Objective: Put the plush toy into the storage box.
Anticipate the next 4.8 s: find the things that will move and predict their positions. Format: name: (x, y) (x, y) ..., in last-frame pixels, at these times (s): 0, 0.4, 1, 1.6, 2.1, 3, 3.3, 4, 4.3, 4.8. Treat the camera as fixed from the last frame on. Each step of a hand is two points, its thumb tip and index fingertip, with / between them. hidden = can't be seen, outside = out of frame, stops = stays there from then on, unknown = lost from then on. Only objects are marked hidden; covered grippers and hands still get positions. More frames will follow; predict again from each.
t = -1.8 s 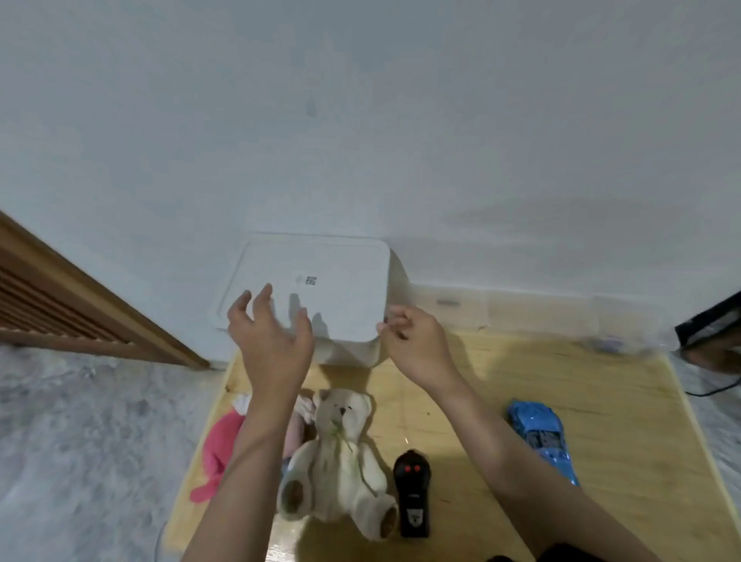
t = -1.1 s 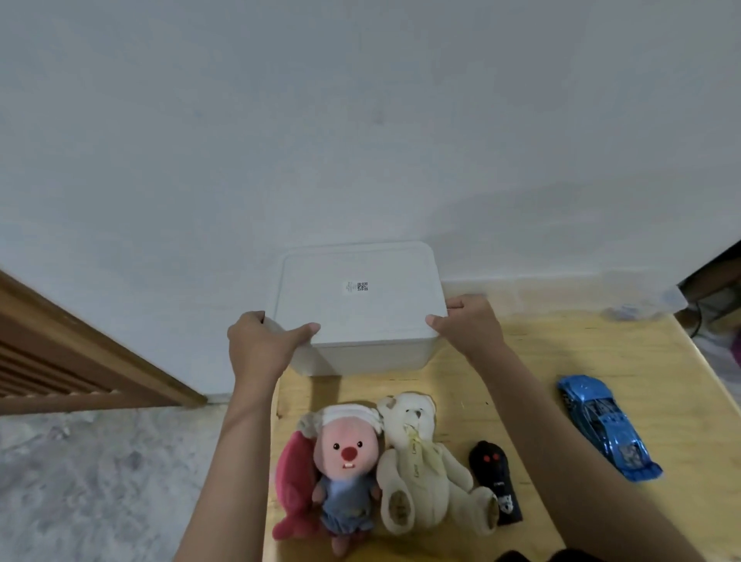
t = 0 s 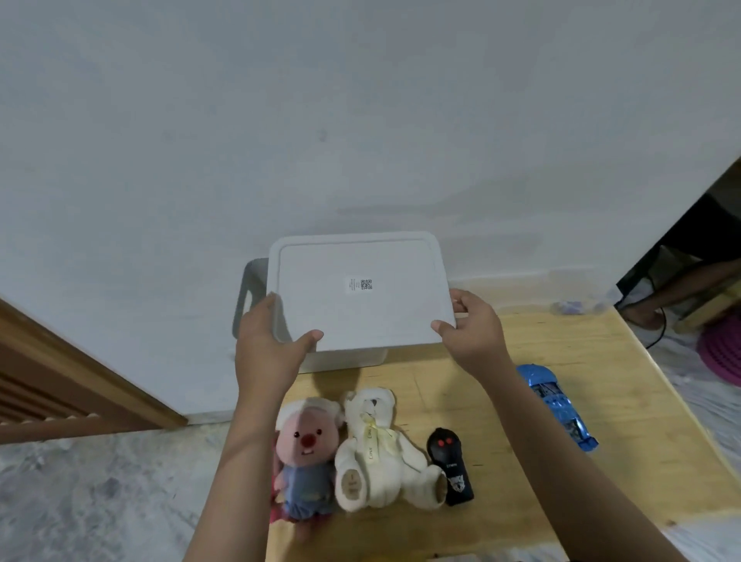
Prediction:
white storage box lid: (360, 289) (553, 335) (658, 437) stops
pink plush character in blue dress: (307, 457) (307, 457) (307, 457) (307, 457) (307, 457) (315, 452) (288, 381) (308, 309) (314, 319) (313, 309)
white teddy bear: (380, 453) (380, 453) (380, 453) (380, 453) (380, 453) (386, 449) (383, 371) (349, 306) (357, 325) (350, 317)
left hand: (319, 329)/(273, 291) (545, 379)/(494, 331) (687, 480)/(626, 441) (673, 475)/(638, 449) (352, 428)/(333, 406) (314, 450)/(306, 401) (285, 385)/(273, 331) (306, 316)/(304, 284) (309, 326)/(314, 293) (315, 312)/(302, 284)
right hand: (435, 320)/(437, 294) (650, 388)/(658, 359) outside (697, 456)/(689, 431) (411, 417)/(414, 383) (369, 427)/(383, 381) (376, 347)/(397, 303) (339, 294)/(341, 260) (347, 316)/(350, 285) (334, 297)/(345, 277)

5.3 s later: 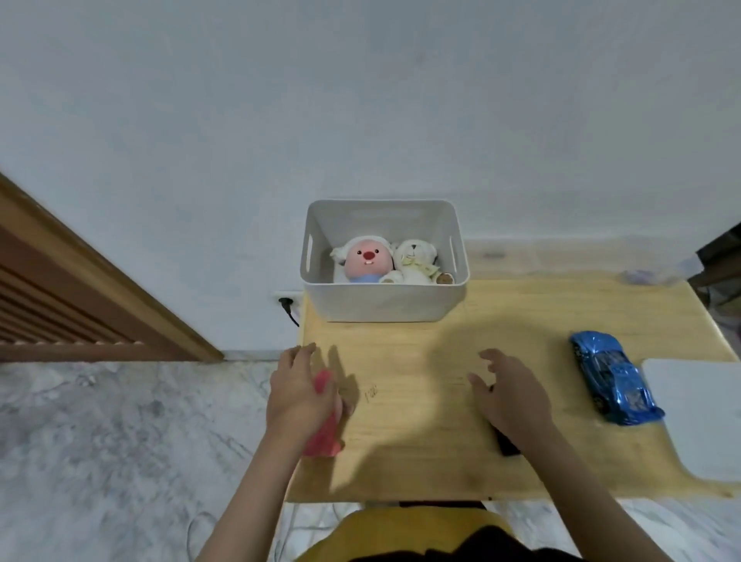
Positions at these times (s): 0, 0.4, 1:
pink dolphin plush: (326, 415) (331, 409) (330, 328)
black remote control: (506, 438) (496, 408) (505, 350)
left hand: (331, 373)/(315, 342) (342, 420)/(322, 373) (346, 350)/(318, 306)
right hand: (470, 372)/(480, 351) (493, 425)/(497, 378) (489, 365)/(510, 318)

